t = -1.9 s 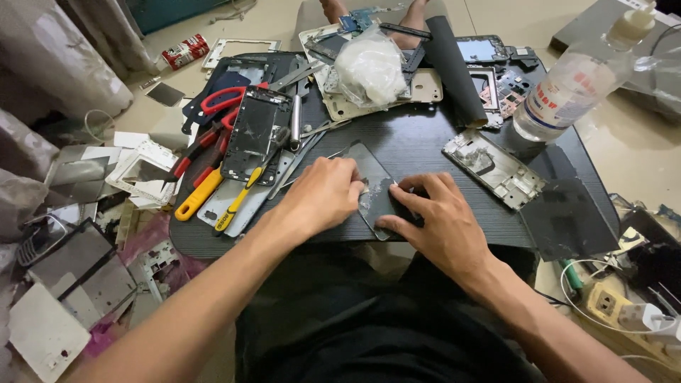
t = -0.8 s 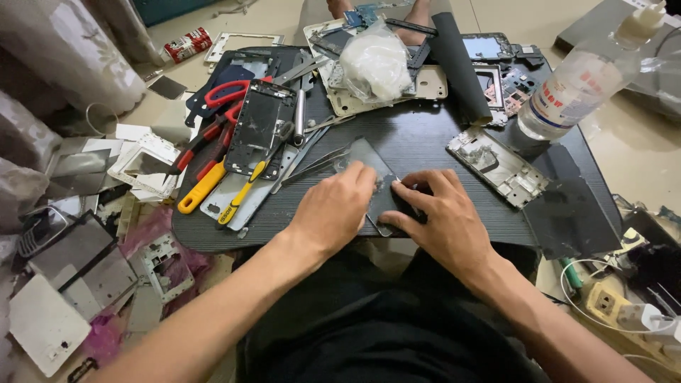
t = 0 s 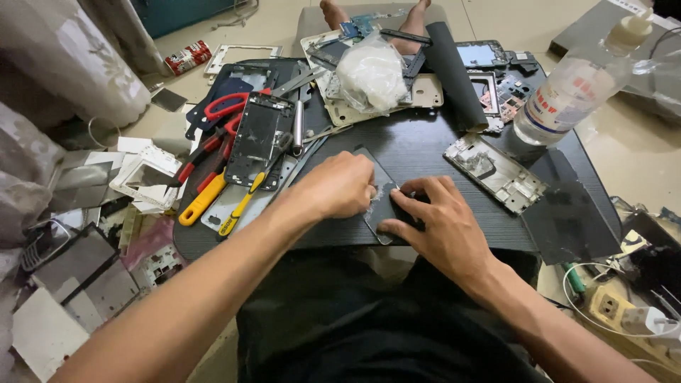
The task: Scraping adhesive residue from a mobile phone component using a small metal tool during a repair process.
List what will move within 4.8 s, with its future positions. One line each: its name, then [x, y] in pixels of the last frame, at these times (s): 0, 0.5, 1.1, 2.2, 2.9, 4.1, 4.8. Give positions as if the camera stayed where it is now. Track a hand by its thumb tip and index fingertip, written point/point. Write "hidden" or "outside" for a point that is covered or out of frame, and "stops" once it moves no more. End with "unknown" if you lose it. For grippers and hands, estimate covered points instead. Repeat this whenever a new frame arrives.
left hand: [367, 190]/[362, 200] [353, 196]/[361, 194] [362, 192]/[357, 204] [361, 191]/[357, 202] [358, 194]/[365, 196] [367, 190]/[362, 206] [358, 194]/[353, 198]

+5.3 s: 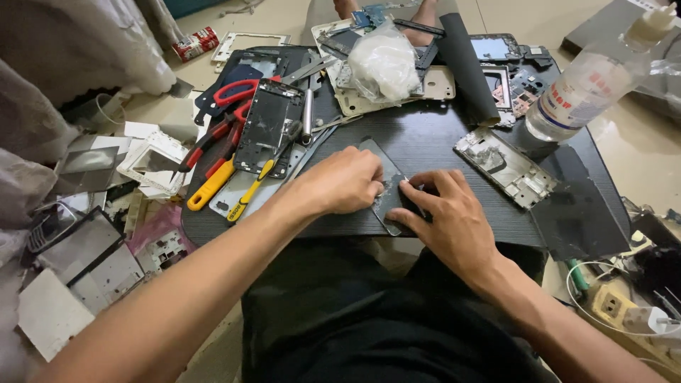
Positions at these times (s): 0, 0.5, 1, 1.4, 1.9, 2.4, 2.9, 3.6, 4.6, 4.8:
phone screen glass panel: [389, 186] [389, 187] [388, 187] [390, 186] [390, 187] [386, 184] [387, 175] stops
razor blade: [381, 189] [378, 191] [376, 192] [384, 189] [380, 187] [376, 185] [366, 180] [359, 176] stops
metal tweezers: [314, 166] [314, 166] [314, 166] [314, 166] [314, 166] [314, 166] [314, 166] [322, 151] [356, 179] [356, 182]
left hand: [375, 182]/[368, 197] [360, 187]/[367, 190] [367, 185]/[360, 198] [375, 186]/[364, 199] [360, 190]/[366, 195] [370, 190]/[367, 190] [362, 171]/[358, 173] [318, 164]/[308, 150] [357, 184]/[358, 181] [358, 184]/[361, 183]
right hand: [389, 213]/[400, 184] [391, 212]/[399, 183] [390, 213]/[399, 184] [392, 212]/[399, 184] [392, 211]/[400, 182] [389, 208]/[400, 181] [394, 199]/[410, 160] [385, 199]/[389, 183] [387, 197]/[399, 155] [385, 197]/[401, 152]

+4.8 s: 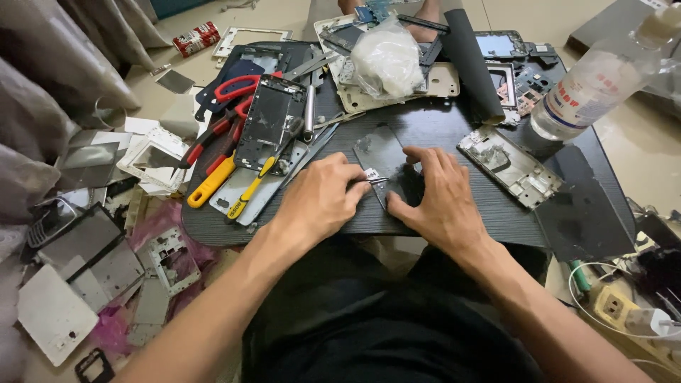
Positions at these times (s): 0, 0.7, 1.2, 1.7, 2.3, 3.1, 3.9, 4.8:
metal tweezers: [362, 182] [362, 186] [354, 183] [358, 190] [337, 166] [321, 149] stops
left hand: [362, 183]/[365, 183] [358, 190]/[361, 190] [351, 184]/[356, 186] [356, 196]/[360, 193] [339, 169]/[334, 160] [362, 185]/[353, 177] [355, 188]/[358, 190] [365, 186]/[365, 183]
right hand: [389, 197]/[405, 151] [385, 198]/[404, 152] [388, 196]/[402, 152] [391, 187]/[393, 181] [503, 147]/[514, 141] [406, 188]/[412, 172] [394, 196]/[406, 179] [389, 193]/[396, 181]

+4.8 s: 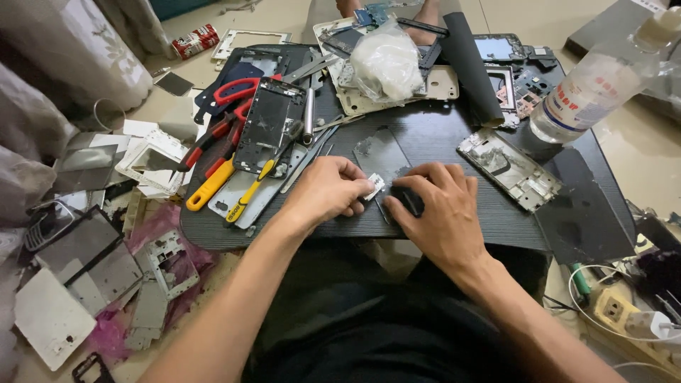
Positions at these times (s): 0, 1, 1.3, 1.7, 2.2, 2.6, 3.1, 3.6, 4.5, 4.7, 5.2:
phone screen glass panel: [390, 171] [393, 176] [393, 176] [393, 176] [388, 185] [383, 200] stops
razor blade: [372, 186] [368, 181] [369, 181] [365, 170] [356, 171] [365, 174] [368, 180] stops
left hand: [365, 190]/[364, 187] [364, 181]/[367, 185] [364, 182]/[366, 185] [360, 176]/[363, 174] [351, 174]/[354, 177] [357, 172]/[358, 182] [354, 177]/[355, 196] [358, 182]/[356, 191] [357, 180]/[360, 195] [352, 175]/[355, 186] [360, 176]/[356, 190]
right hand: [389, 197]/[396, 185] [466, 165]/[481, 167] [497, 160]/[512, 164] [459, 166]/[457, 160] [392, 220]/[414, 177] [388, 225]/[392, 177] [385, 217]/[394, 185] stops

